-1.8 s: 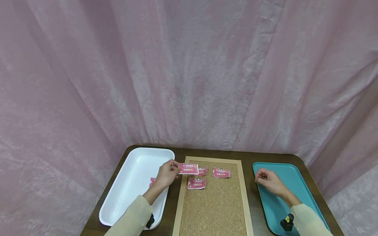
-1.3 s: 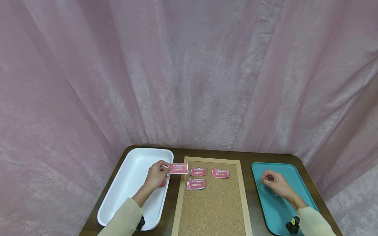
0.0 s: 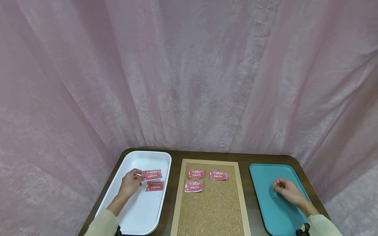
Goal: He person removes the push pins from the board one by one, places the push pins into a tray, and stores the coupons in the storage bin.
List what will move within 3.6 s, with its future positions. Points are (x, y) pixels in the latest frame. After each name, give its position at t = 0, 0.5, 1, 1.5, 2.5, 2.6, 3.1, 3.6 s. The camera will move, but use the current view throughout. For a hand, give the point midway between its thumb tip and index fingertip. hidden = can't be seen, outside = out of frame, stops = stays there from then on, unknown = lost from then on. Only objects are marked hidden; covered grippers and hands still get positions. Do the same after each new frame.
pink coupon: (152, 175) (150, 178) (149, 181) (151, 184) (151, 185) (151, 185) (151, 185) hidden
left hand: (142, 174) (140, 177) (140, 180) (142, 183) (139, 172) (140, 169) (154, 159) (178, 156)
right hand: (271, 187) (274, 189) (274, 191) (274, 192) (275, 188) (275, 187) (270, 181) (258, 174)

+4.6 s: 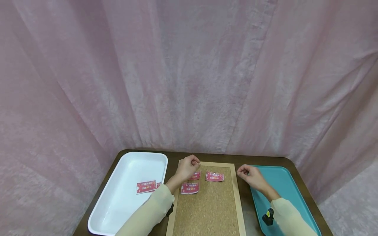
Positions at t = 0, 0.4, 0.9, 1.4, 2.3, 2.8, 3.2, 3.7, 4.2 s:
left hand: (198, 163) (199, 167) (206, 172) stops
right hand: (236, 172) (232, 173) (223, 173) (221, 173) (215, 172) stops

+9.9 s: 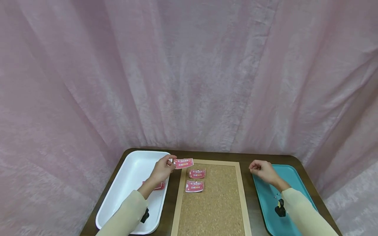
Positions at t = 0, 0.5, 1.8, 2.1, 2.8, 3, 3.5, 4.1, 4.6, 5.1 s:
pink coupon: (184, 163) (171, 169) (153, 182) stops
left hand: (174, 161) (161, 167) (145, 180) (144, 178) (150, 164) (155, 162) (167, 160) (177, 161) (183, 165) (188, 171)
right hand: (248, 169) (255, 172) (270, 186) (270, 186) (262, 177) (257, 176) (249, 174) (238, 176) (231, 176) (221, 176)

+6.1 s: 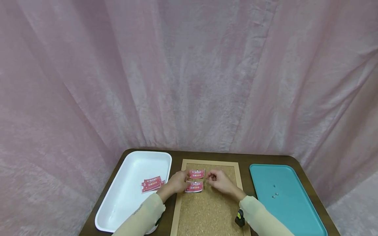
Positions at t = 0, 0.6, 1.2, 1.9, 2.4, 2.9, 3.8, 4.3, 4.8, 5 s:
right hand: (205, 180) (199, 181) (195, 180) stops

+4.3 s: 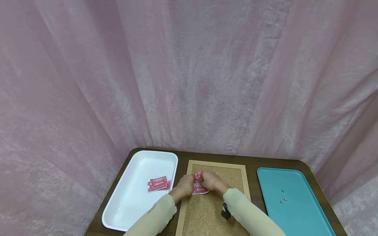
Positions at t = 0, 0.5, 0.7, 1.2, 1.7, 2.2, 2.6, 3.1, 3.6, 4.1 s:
pink coupon: (199, 189) (199, 189) (199, 189) (199, 189) (199, 189) (199, 188) (200, 187) (200, 184) (200, 179) (196, 176)
small push pin: hidden hidden hidden hidden hidden hidden (203, 178) (209, 177) (216, 175) (224, 173)
left hand: (191, 185) (191, 185) (191, 185) (191, 185) (191, 185) (191, 185) (191, 183) (191, 178) (190, 174) (187, 171)
right hand: (201, 184) (201, 183) (200, 182) (200, 182) (200, 183) (200, 181) (202, 179) (207, 177) (215, 175) (224, 173)

